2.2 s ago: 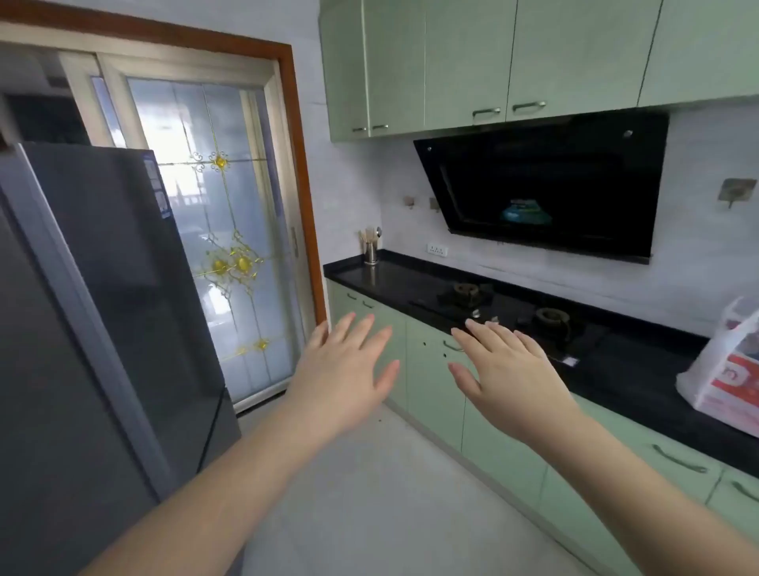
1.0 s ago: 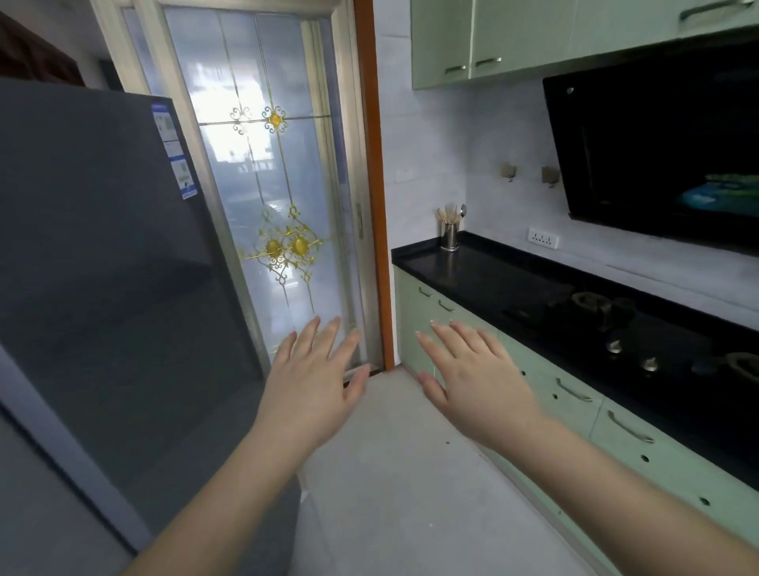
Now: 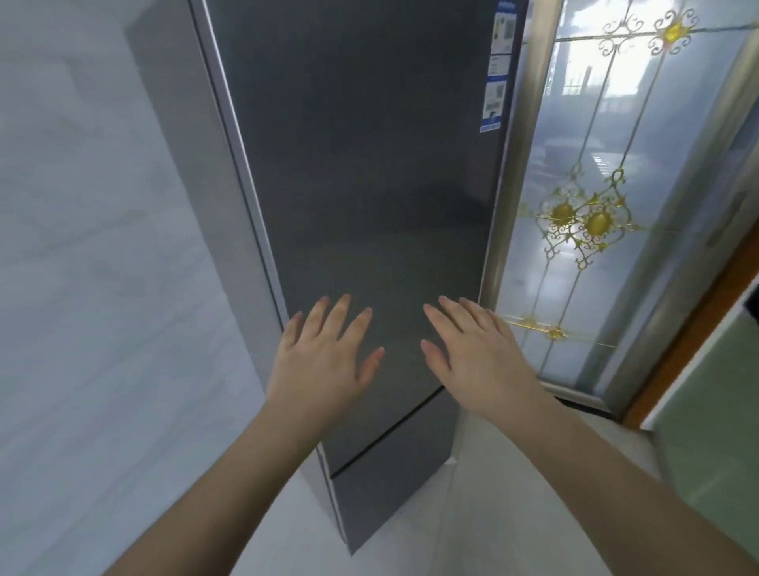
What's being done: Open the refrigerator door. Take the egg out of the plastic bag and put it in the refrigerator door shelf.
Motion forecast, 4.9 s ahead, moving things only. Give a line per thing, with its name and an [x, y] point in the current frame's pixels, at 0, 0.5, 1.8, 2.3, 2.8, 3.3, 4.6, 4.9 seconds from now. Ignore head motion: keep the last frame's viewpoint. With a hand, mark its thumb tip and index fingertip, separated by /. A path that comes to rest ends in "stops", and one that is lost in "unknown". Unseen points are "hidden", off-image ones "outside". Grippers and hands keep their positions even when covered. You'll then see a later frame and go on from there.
grey upper refrigerator door: [374, 202] [374, 202] [374, 202] [389, 228] [405, 226] [446, 179] [565, 238] [567, 212]
left hand: [381, 344]/[366, 303] [316, 327]/[297, 297] [308, 309]/[254, 286] [305, 289]/[274, 298] [326, 304]/[292, 315] [427, 360]/[398, 360] [677, 332]/[665, 303] [632, 298]/[624, 268]
right hand: [425, 339]/[428, 307] [355, 315]/[350, 284] [285, 238]/[225, 180] [297, 243]/[254, 192] [318, 254]/[278, 199] [432, 267]/[399, 246] outside [679, 343]/[693, 299]

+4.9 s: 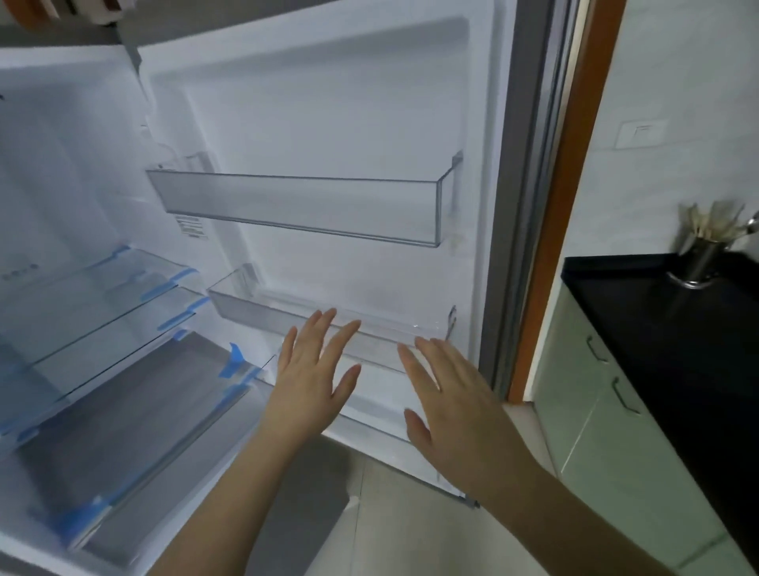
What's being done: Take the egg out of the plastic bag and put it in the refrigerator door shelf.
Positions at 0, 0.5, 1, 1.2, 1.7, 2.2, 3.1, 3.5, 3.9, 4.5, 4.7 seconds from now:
grey upper refrigerator door: [332, 255] [332, 255] [365, 235] [369, 232] [374, 236] [374, 236] hidden hidden hidden hidden hidden
left hand: [359, 363]/[353, 323] [349, 333]/[340, 286] [346, 333]/[350, 280] [347, 318]/[347, 268] [373, 359]/[383, 312] outside/[681, 542] unknown
right hand: [398, 418]/[407, 357] [434, 342]/[446, 293] [436, 321]/[459, 269] [434, 320]/[455, 264] [436, 376]/[466, 325] outside unknown

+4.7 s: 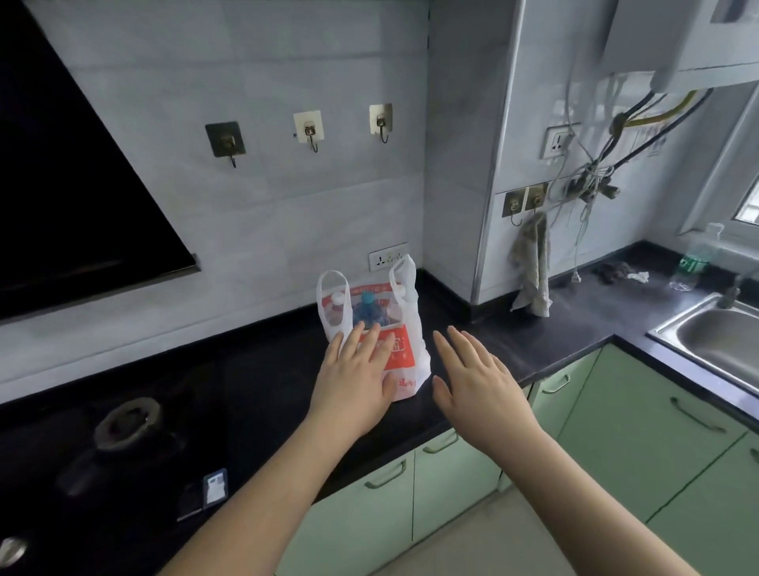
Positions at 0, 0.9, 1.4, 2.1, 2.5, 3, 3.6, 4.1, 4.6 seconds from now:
white plastic bag with red print: [385, 338] [385, 338] [374, 349] [381, 350] [378, 353] [380, 366] [383, 390] stops
left hand: [396, 365]/[390, 324] [376, 310]/[369, 285] [356, 304]/[351, 299] [364, 302]/[350, 284] [352, 315]/[331, 294] [347, 339]/[328, 314] [344, 365]/[337, 353] [332, 388]/[338, 359] [358, 391]/[353, 390]
right hand: [431, 371]/[436, 323] [390, 305]/[392, 280] [362, 305]/[360, 279] [379, 295]/[379, 280] [388, 302]/[392, 277] [400, 322]/[401, 305] [419, 347]/[417, 339] [427, 367]/[421, 353] [395, 361]/[396, 359]

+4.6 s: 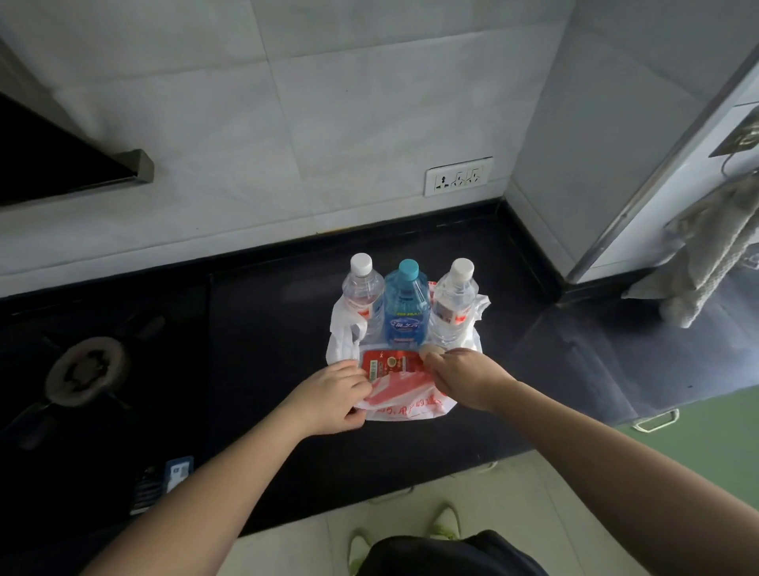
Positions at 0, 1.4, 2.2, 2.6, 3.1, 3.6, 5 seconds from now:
white plastic bag with red print: [403, 392] [422, 400] [436, 391] stops
light brown egg: hidden [434, 355] hidden hidden [434, 353] [379, 358] [180, 561]
light brown egg: hidden hidden [462, 354] [468, 356] [475, 358] [446, 356] [292, 448]
left hand: [368, 409]/[363, 400] [412, 385]/[414, 371] [432, 370]/[445, 347] [431, 365]/[442, 335] [439, 362]/[433, 337] [382, 345]/[383, 339] [159, 547]/[170, 515]
right hand: [432, 373]/[433, 365] [470, 413]/[453, 397] [468, 374]/[463, 365] [457, 368]/[456, 352] [460, 369]/[465, 345] [450, 344]/[437, 337] [276, 425]/[250, 435]

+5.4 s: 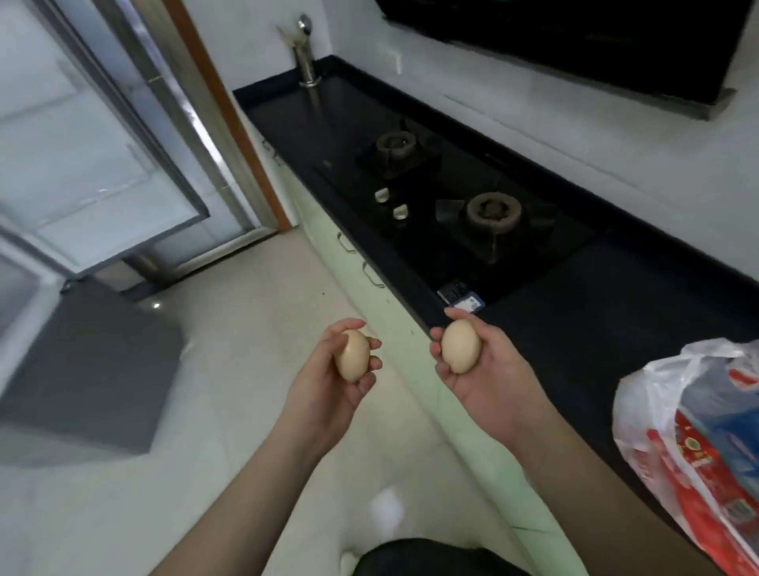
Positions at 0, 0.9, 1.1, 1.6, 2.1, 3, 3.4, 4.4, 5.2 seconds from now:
light brown egg: [352, 355] outside outside outside outside outside outside outside outside
light brown egg: [460, 346] outside outside [39, 281] outside outside outside outside outside
left hand: [350, 338]/[366, 326] outside outside outside outside outside outside outside outside
right hand: [458, 321]/[441, 313] outside outside [39, 268]/[21, 269] outside outside outside outside outside

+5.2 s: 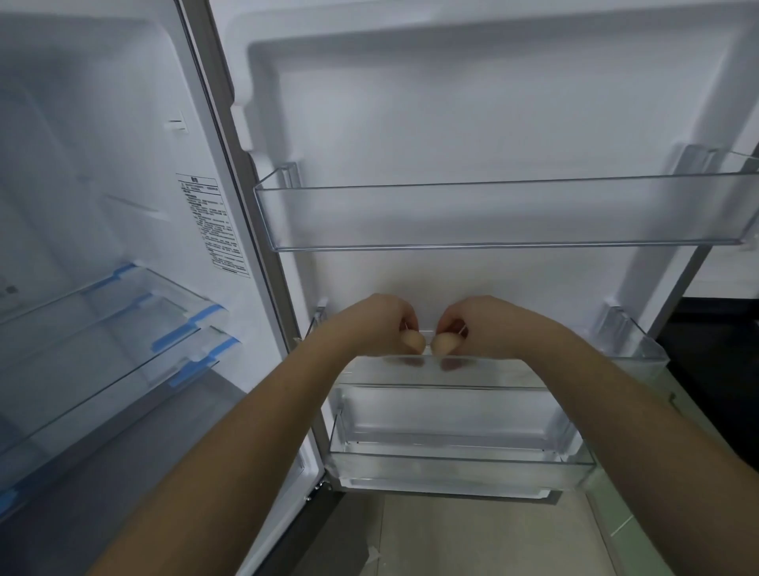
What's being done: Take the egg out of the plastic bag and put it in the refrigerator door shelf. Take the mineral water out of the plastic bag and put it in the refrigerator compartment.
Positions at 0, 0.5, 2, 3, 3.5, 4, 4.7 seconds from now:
left hand: [418, 341]/[414, 336] [425, 344]/[417, 334] [405, 476]/[366, 387] outside unknown
right hand: [437, 361]/[436, 341] [439, 348]/[442, 330] [406, 449]/[413, 414] outside unknown

